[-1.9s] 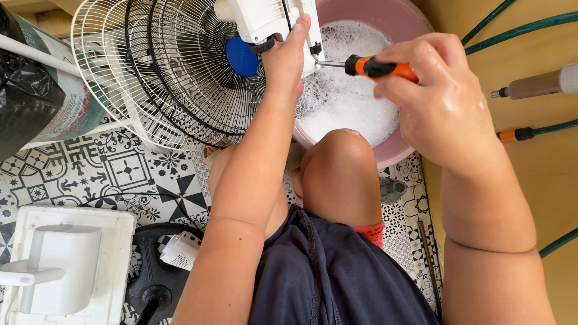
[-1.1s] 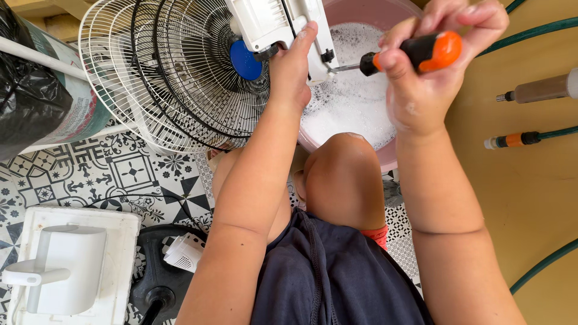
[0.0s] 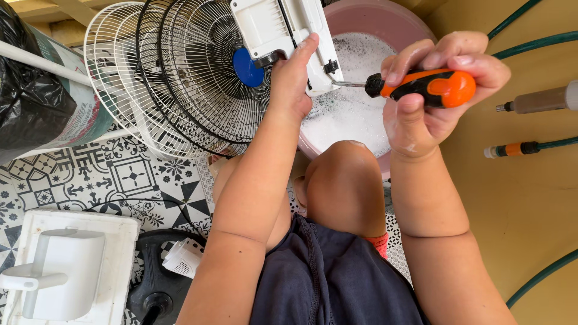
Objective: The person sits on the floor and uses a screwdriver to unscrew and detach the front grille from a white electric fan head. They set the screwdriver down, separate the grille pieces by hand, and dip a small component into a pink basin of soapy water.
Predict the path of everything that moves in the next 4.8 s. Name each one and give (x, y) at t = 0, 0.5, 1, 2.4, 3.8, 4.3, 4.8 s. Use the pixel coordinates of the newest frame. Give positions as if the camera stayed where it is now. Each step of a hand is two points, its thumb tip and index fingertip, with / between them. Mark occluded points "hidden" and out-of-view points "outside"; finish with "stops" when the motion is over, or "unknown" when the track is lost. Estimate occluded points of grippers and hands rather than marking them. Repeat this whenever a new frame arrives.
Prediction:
white vacuum floor head with black wheels: (284, 25) (282, 26) (282, 28) (278, 26) (296, 27) (313, 30) (301, 30)
orange and black screwdriver: (406, 87) (401, 84) (388, 70) (398, 60) (409, 100) (411, 96) (440, 82)
left hand: (314, 35)/(313, 29) (312, 34)/(310, 31) (312, 36)/(308, 28) (308, 36)/(309, 34) (323, 45)/(324, 43) (335, 54)/(334, 53) (326, 50)/(327, 44)
right hand: (407, 102)/(455, 71) (399, 99)/(446, 64) (397, 82)/(436, 43) (419, 67)/(474, 18) (354, 100)/(347, 96) (346, 106)/(350, 104) (441, 93)/(506, 70)

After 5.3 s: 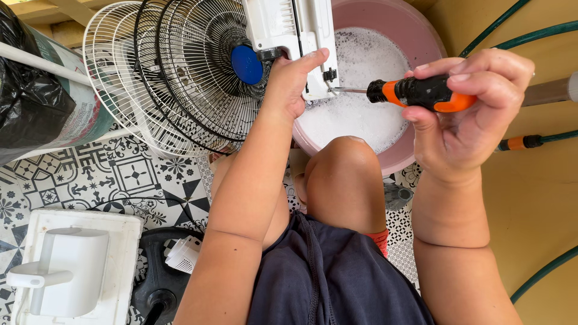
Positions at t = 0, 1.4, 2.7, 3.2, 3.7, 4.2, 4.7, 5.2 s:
orange and black screwdriver: (406, 92) (403, 94) (389, 94) (390, 95) (398, 94) (405, 90) (414, 76) (438, 77)
left hand: (325, 52)/(324, 43) (323, 49)/(322, 40) (318, 51)/(315, 40) (318, 51)/(314, 40) (317, 49)/(312, 36) (320, 52)/(316, 41) (323, 53)/(318, 39) (324, 51)/(321, 38)
right hand: (401, 111)/(460, 78) (393, 112)/(448, 87) (406, 117)/(454, 72) (404, 112)/(449, 74) (399, 109)/(475, 52) (397, 91)/(474, 48) (423, 88)/(480, 36) (489, 93)/(508, 28)

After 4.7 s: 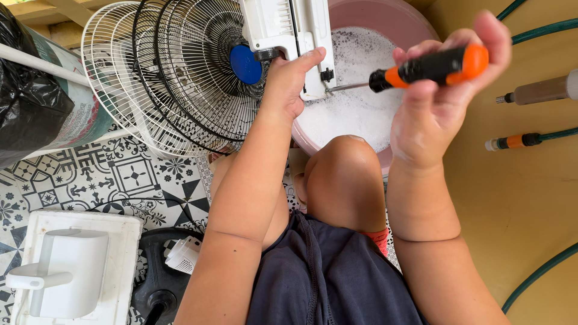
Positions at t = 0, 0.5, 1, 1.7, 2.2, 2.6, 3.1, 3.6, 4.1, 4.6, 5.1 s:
white vacuum floor head with black wheels: (289, 25) (290, 24) (298, 25) (322, 28) (314, 30) (314, 31) (310, 31) (311, 32) (309, 31) (313, 33) (319, 35)
orange and black screwdriver: (412, 73) (436, 74) (384, 97) (383, 84) (433, 75) (439, 96) (410, 95) (407, 97) (394, 91) (454, 92) (404, 106)
left hand: (322, 51)/(316, 38) (322, 50)/(319, 37) (326, 55)/(323, 48) (344, 66)/(334, 58) (335, 62)/(328, 57) (335, 62)/(330, 57) (331, 63)/(326, 57) (333, 62)/(324, 58) (333, 62)/(328, 54) (336, 61)/(323, 54) (343, 65)/(337, 60)
right hand: (421, 86)/(477, 33) (486, 90)/(505, 25) (344, 111)/(336, 92) (345, 112)/(341, 104) (421, 82)/(442, 56) (466, 127)/(479, 77) (420, 121)/(440, 74) (413, 125)/(434, 75) (424, 106)/(453, 44) (414, 81)/(442, 58) (348, 116)/(345, 110)

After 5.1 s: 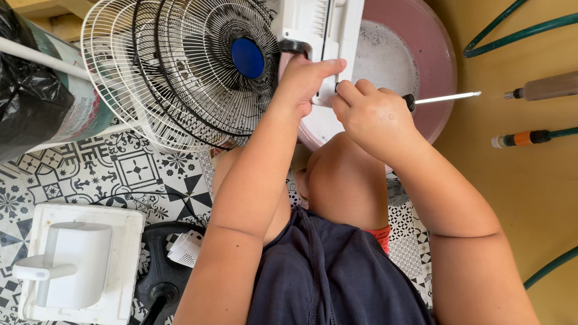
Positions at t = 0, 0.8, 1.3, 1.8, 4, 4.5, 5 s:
white vacuum floor head with black wheels: (322, 28) (324, 31) (329, 35) (353, 46) (184, 27) (196, 26) (127, 23)
orange and black screwdriver: (408, 102) (392, 110) (413, 101) (476, 193) hidden hidden hidden
left hand: (345, 59)/(339, 53) (348, 62)/(342, 54) (349, 65)/(345, 51) (368, 81)/(365, 63) (212, 67)/(217, 55) (221, 66)/(225, 55) (173, 59)/(166, 54)
right hand: (350, 112)/(347, 106) (346, 118)/(347, 106) (395, 102)/(403, 94) (485, 166)/(494, 168) unknown

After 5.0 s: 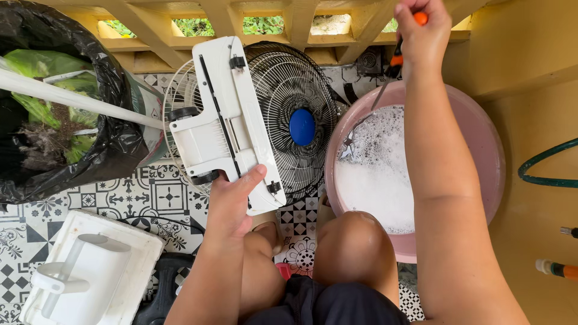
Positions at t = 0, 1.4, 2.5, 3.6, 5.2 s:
white vacuum floor head with black wheels: (228, 129) (303, 145) (235, 133) (219, 131) (270, 151)
orange and black screwdriver: hidden (439, 138) (353, 69) hidden hidden
left hand: (260, 169)/(250, 152) (322, 190)/(311, 165) (240, 157)/(240, 152) (226, 148)/(227, 147) (283, 185)/(285, 173)

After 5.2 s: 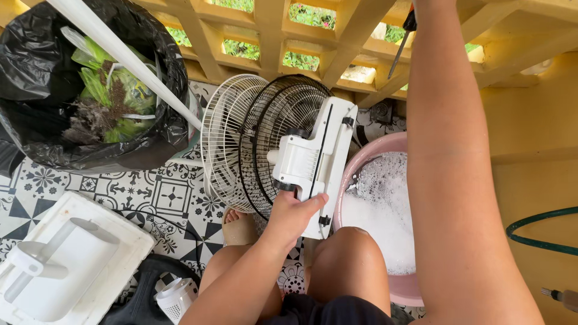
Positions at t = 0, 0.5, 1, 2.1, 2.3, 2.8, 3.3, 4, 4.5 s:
white vacuum floor head with black wheels: (316, 164) (320, 163) (311, 163) (364, 193) (363, 191) (344, 170) (366, 177) (365, 176) (366, 169)
orange and black screwdriver: hidden hidden hidden (575, 225) (553, 221) (492, 181) (495, 213) (557, 246) (527, 222)
left hand: (324, 196)/(324, 187) (329, 196)/(328, 193) (320, 196)/(318, 189) (361, 235)/(361, 204) (358, 232)/(359, 203) (340, 213)/(339, 191) (353, 217)/(348, 194) (353, 220)/(353, 195) (353, 212)/(353, 186)

